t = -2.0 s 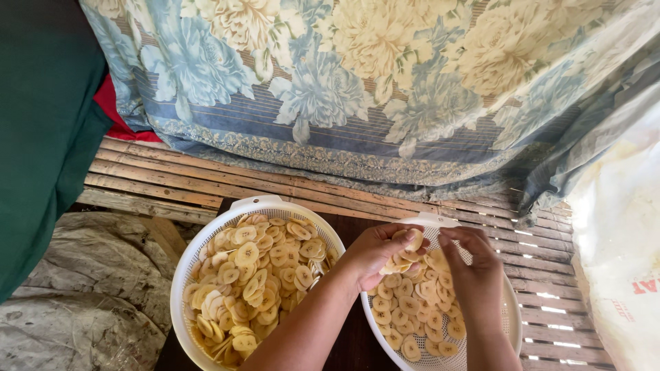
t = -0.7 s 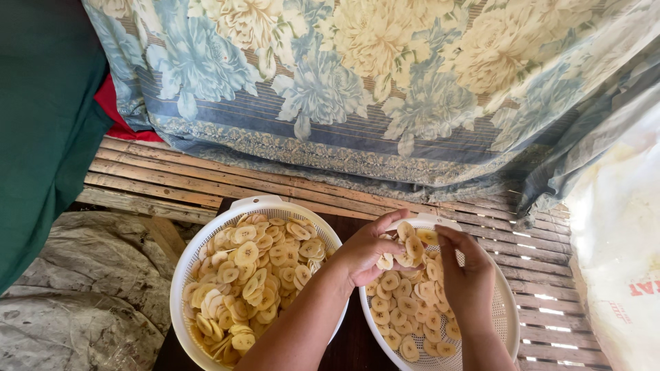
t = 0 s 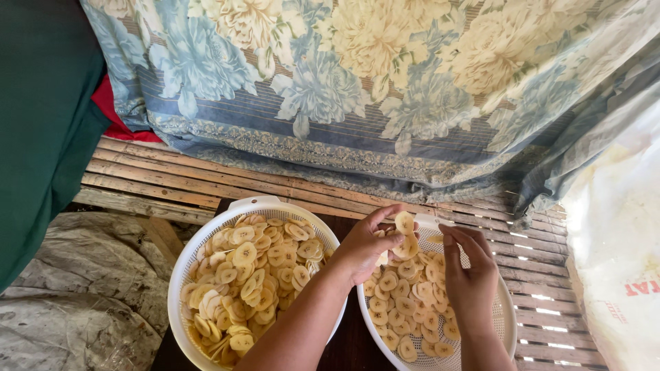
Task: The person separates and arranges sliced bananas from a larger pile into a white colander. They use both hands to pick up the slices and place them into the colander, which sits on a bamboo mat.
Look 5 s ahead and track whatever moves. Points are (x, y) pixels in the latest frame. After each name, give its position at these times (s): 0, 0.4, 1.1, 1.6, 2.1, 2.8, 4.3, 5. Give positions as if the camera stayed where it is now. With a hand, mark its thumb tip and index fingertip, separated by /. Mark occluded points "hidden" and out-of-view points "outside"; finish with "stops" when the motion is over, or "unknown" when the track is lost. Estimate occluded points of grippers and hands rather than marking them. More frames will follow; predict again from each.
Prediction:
handful of banana slices: (399, 238) (403, 269) (390, 267) (398, 266) (391, 270) (380, 259) (387, 268) (390, 264)
left hand: (405, 238)/(403, 207) (408, 261)/(413, 233) (396, 241)/(413, 235) (403, 256)/(417, 237) (399, 261)/(405, 228) (389, 247)/(390, 213) (399, 253)/(401, 223) (404, 249)/(398, 226)
right hand: (445, 238)/(443, 226) (443, 251)/(435, 246) (402, 267)/(405, 249) (441, 253)/(438, 244) (439, 256)/(434, 245) (436, 257)/(430, 252) (416, 261)/(414, 248) (416, 261)/(416, 247)

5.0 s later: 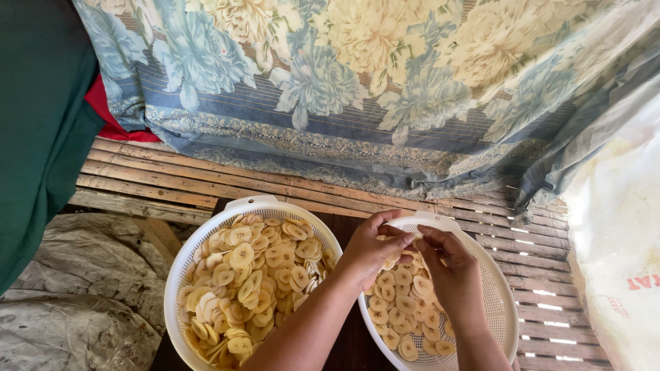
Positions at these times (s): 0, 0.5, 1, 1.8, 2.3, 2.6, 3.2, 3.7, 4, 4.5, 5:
handful of banana slices: (395, 251) (390, 248) (386, 239) (395, 259) (400, 236) hidden hidden hidden hidden hidden hidden
clump of banana slices: hidden hidden hidden hidden hidden hidden hidden (268, 234) (259, 229) (323, 211) (395, 213)
left hand: (409, 236)/(401, 214) (386, 244)/(393, 207) (391, 236)/(384, 187) (404, 225)/(405, 192) (399, 223)/(403, 186) (413, 225)/(418, 196) (271, 257)/(269, 226) (255, 251)/(265, 214) (254, 247)/(270, 217) (324, 211)/(328, 202) (400, 213)/(399, 191)
right hand: (420, 247)/(420, 233) (404, 262)/(402, 240) (441, 247)/(433, 233) (396, 260)/(403, 247) (432, 247)/(433, 239) (433, 250)/(430, 241) (441, 244)/(436, 237) (441, 247)/(434, 240) (439, 247)/(433, 239) (418, 256)/(415, 245) (442, 247)/(438, 234)

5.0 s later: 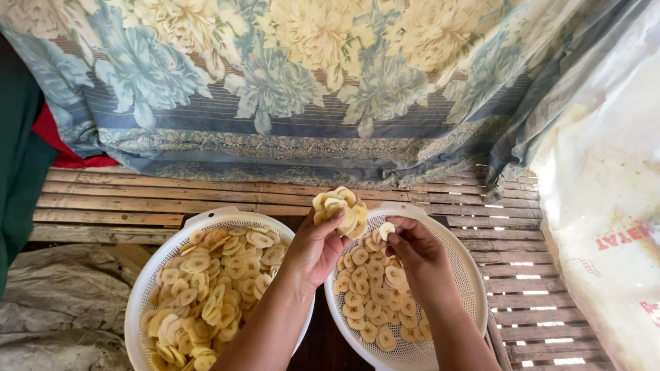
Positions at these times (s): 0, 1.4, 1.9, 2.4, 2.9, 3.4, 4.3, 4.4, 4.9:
clump of banana slices: (340, 211) (350, 222) (355, 226) (356, 223) (361, 230) (355, 227) (357, 223) (356, 224) (361, 230)
left hand: (343, 211)/(343, 188) (340, 218)/(348, 201) (343, 218)/(358, 210) (339, 212)/(362, 208) (346, 219)/(362, 209) (346, 220)/(360, 208) (357, 239)/(363, 211) (356, 241)/(361, 207) (359, 230)/(365, 212)
right hand: (392, 238)/(386, 226) (403, 237)/(398, 224) (378, 240)/(378, 232) (363, 248)/(366, 230) (377, 234)/(375, 225) (367, 244)/(364, 230) (370, 238)/(373, 221) (367, 238)/(371, 225) (383, 234)/(381, 225)

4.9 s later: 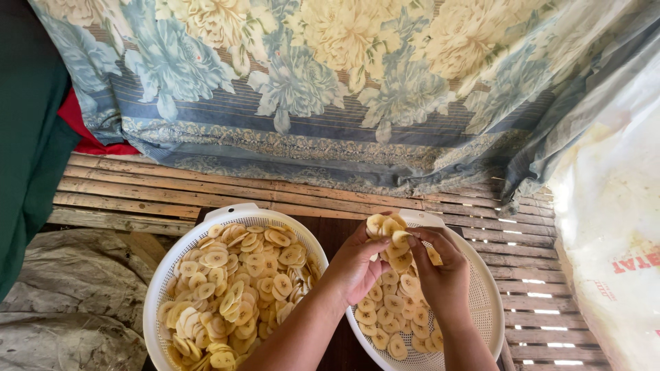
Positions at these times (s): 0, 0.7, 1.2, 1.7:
clump of banana slices: (389, 236) (366, 220) (371, 228) (381, 238)
left hand: (387, 236)/(393, 218) (361, 218)/(364, 203) (366, 227)/(369, 210) (380, 242)/(388, 220)
right hand: (412, 242)/(411, 232) (392, 230)/(394, 222) (399, 232)/(394, 221) (388, 241)/(388, 223)

